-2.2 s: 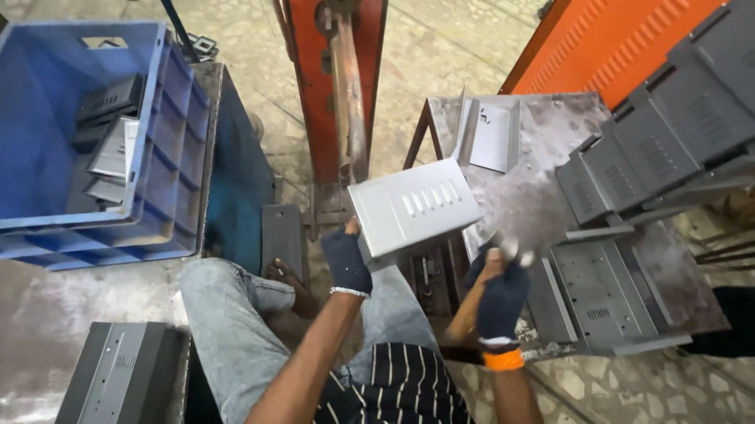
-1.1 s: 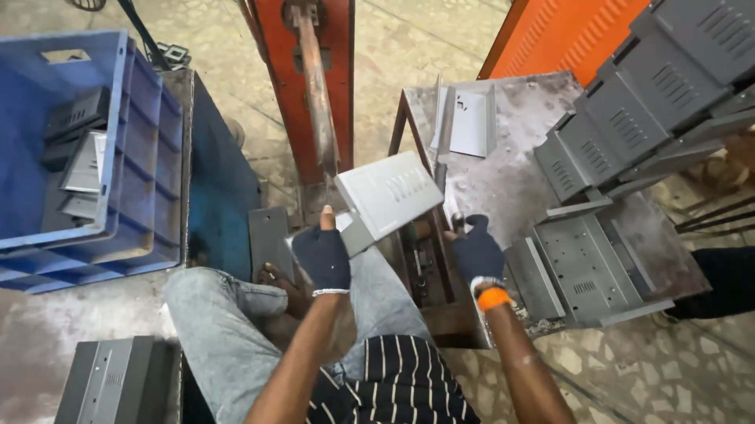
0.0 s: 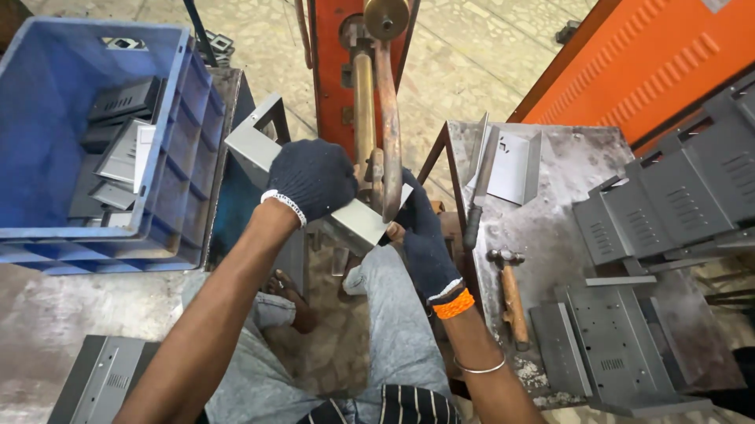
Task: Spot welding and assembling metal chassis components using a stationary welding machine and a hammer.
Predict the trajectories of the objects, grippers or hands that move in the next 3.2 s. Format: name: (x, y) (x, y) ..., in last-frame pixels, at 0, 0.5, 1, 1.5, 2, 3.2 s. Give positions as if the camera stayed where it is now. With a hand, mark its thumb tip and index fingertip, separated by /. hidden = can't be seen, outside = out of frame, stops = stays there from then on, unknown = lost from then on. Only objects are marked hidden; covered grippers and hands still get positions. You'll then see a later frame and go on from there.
gray vented metal chassis: (316, 188) (317, 192) (323, 181) (330, 183) (321, 199) (628, 334)
left hand: (344, 181)/(342, 182) (346, 185)/(342, 185) (355, 168)/(347, 168) (361, 170)/(353, 168) (353, 181)/(346, 182) (571, 348)/(613, 324)
right hand: (382, 224)/(399, 172) (377, 225)/(394, 178) (399, 202)/(410, 164) (429, 188)/(393, 181) (408, 218)/(407, 183) (702, 366)/(666, 375)

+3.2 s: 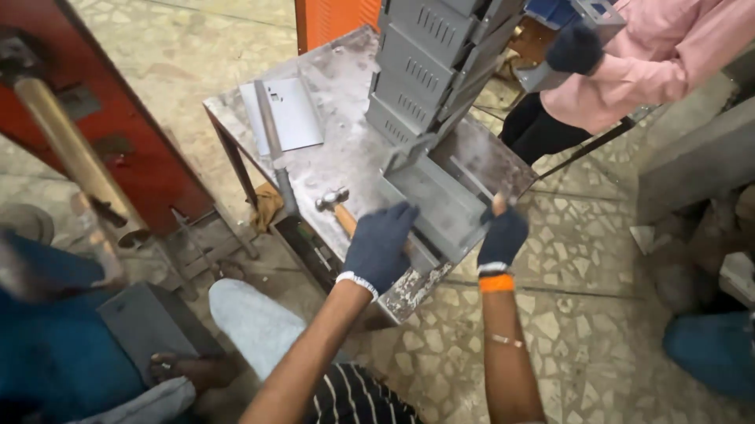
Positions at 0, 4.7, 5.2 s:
small louvered metal end panel: hidden outside (84, 395)
left hand: (404, 249)/(417, 209) outside (39, 410)/(52, 399)

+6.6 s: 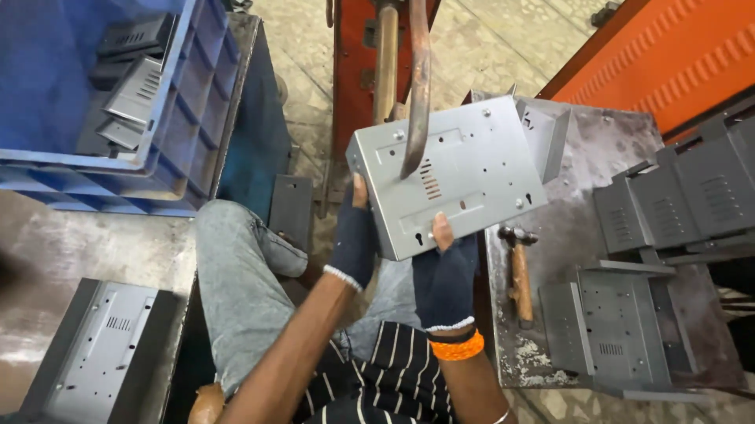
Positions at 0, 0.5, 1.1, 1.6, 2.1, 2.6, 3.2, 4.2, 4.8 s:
gray vented metal chassis: (451, 177) (461, 125) (449, 112) (461, 135) (450, 161) (473, 143) (462, 139) (455, 124) (427, 132)
small louvered metal end panel: (368, 198) (379, 157) (376, 140) (384, 158) (415, 220) (440, 215) (445, 218) (447, 206) (413, 209)
left hand: (357, 176)/(363, 171) (414, 214)/(360, 135) (410, 198)/(356, 121) (390, 200)/(369, 148) (371, 170)/(380, 141) (392, 174)/(409, 168) (388, 180)/(408, 174) (418, 191)/(401, 162) (383, 192)/(365, 153)
right hand: (444, 217)/(461, 202) (456, 164)/(475, 150) (446, 155)/(450, 147) (455, 171)/(470, 155) (488, 184)/(491, 170) (502, 167)/(507, 152) (487, 165)/(491, 151) (487, 145)/(485, 131) (467, 146)/(471, 130)

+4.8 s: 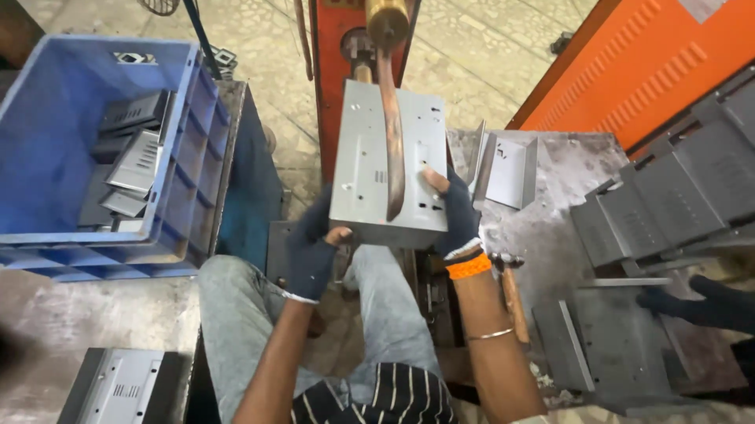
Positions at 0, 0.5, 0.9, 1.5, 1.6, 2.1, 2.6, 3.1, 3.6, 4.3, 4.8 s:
gray vented metal chassis: (392, 163) (372, 162) (365, 152) (401, 242) (415, 236) (432, 205) (446, 201) (446, 202) (447, 200) (441, 197) (367, 302)
small louvered metal end panel: (387, 236) (362, 239) (350, 226) (366, 217) (371, 213) (363, 188) (367, 199) (367, 204) (367, 197) (367, 215) (354, 291)
left hand: (355, 223)/(334, 189) (332, 222)/(311, 187) (319, 210)/(301, 177) (373, 201)/(349, 187) (379, 195)/(363, 177) (373, 191)/(360, 155) (377, 214)/(360, 160) (379, 219)/(361, 162) (380, 218)/(367, 166) (328, 197)/(367, 186) (290, 274)/(299, 262)
right hand: (431, 171)/(434, 155) (413, 167)/(415, 153) (412, 167)/(413, 151) (415, 204)/(420, 204) (401, 195)/(406, 217) (402, 178)/(412, 195) (405, 197)/(422, 208) (402, 191)/(420, 210) (400, 197)/(417, 212) (402, 200)/(418, 212) (429, 268)/(427, 303)

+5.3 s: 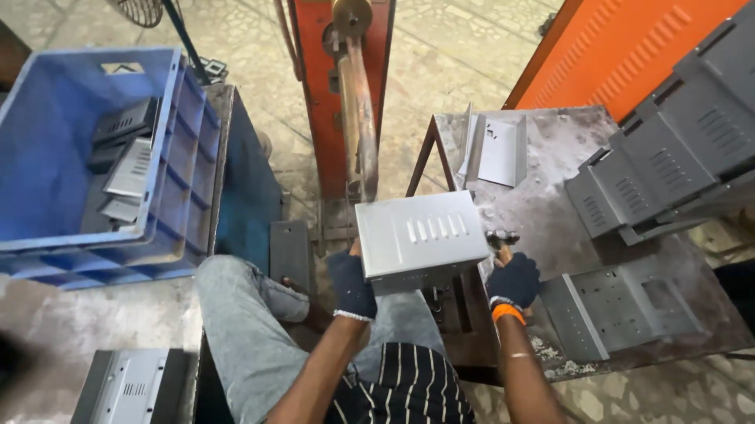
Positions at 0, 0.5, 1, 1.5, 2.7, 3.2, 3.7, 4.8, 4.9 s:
wooden-handled ball-peen hammer: (508, 261) (425, 347) (455, 306) (498, 244) (507, 247) stops
gray vented metal chassis: (419, 253) (420, 241) (424, 242) (327, 211) (292, 133) (298, 132) (302, 125) (518, 301) (573, 308)
small louvered metal end panel: (422, 233) (420, 217) (424, 217) (392, 219) (383, 187) (389, 168) (390, 172) (602, 350) (666, 380)
left hand: (360, 237)/(369, 252) (369, 246)/(368, 242) (369, 242)/(372, 255) (347, 195)/(336, 228) (343, 179)/(338, 182) (350, 158)/(344, 165) (354, 163)/(349, 169) (556, 369)/(546, 349) (582, 386)/(615, 358)
right hand: (495, 263)/(511, 264) (411, 331)/(423, 310) (437, 299)/(444, 289) (478, 233)/(483, 218) (364, 204)/(381, 156) (385, 172)/(390, 141) (393, 167)/(388, 148) (612, 279)/(581, 302) (713, 316)/(667, 328)

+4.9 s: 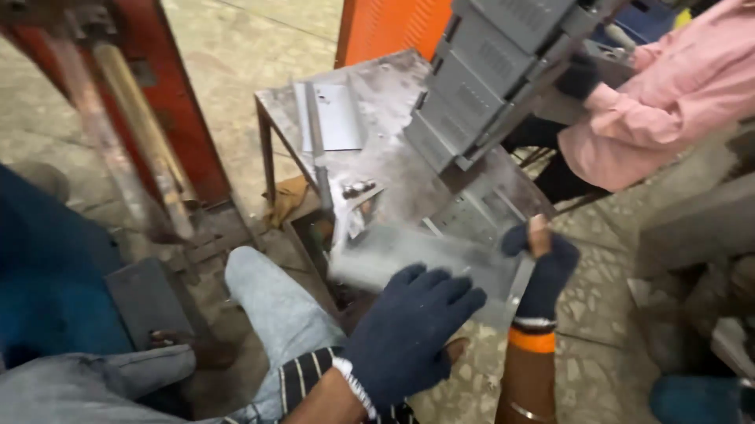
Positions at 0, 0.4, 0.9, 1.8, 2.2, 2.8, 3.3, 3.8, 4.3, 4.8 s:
gray vented metal chassis: (431, 269) (476, 217) (411, 225) stops
small louvered metal end panel: (519, 289) (508, 247) hidden hidden hidden hidden hidden hidden hidden hidden
gray vented metal chassis: outside outside outside outside outside outside outside outside outside (320, 46)
small louvered metal end panel: hidden hidden hidden hidden hidden hidden outside outside outside (46, 303)
left hand: (455, 343)/(471, 306) (449, 330)/(466, 302) (281, 279)/(281, 267) outside outside outside outside outside outside outside/(24, 263)
right hand: (532, 222)/(507, 244) (511, 232)/(514, 246) (277, 288)/(278, 285) outside outside/(2, 305) outside outside outside outside (335, 93)/(322, 64)

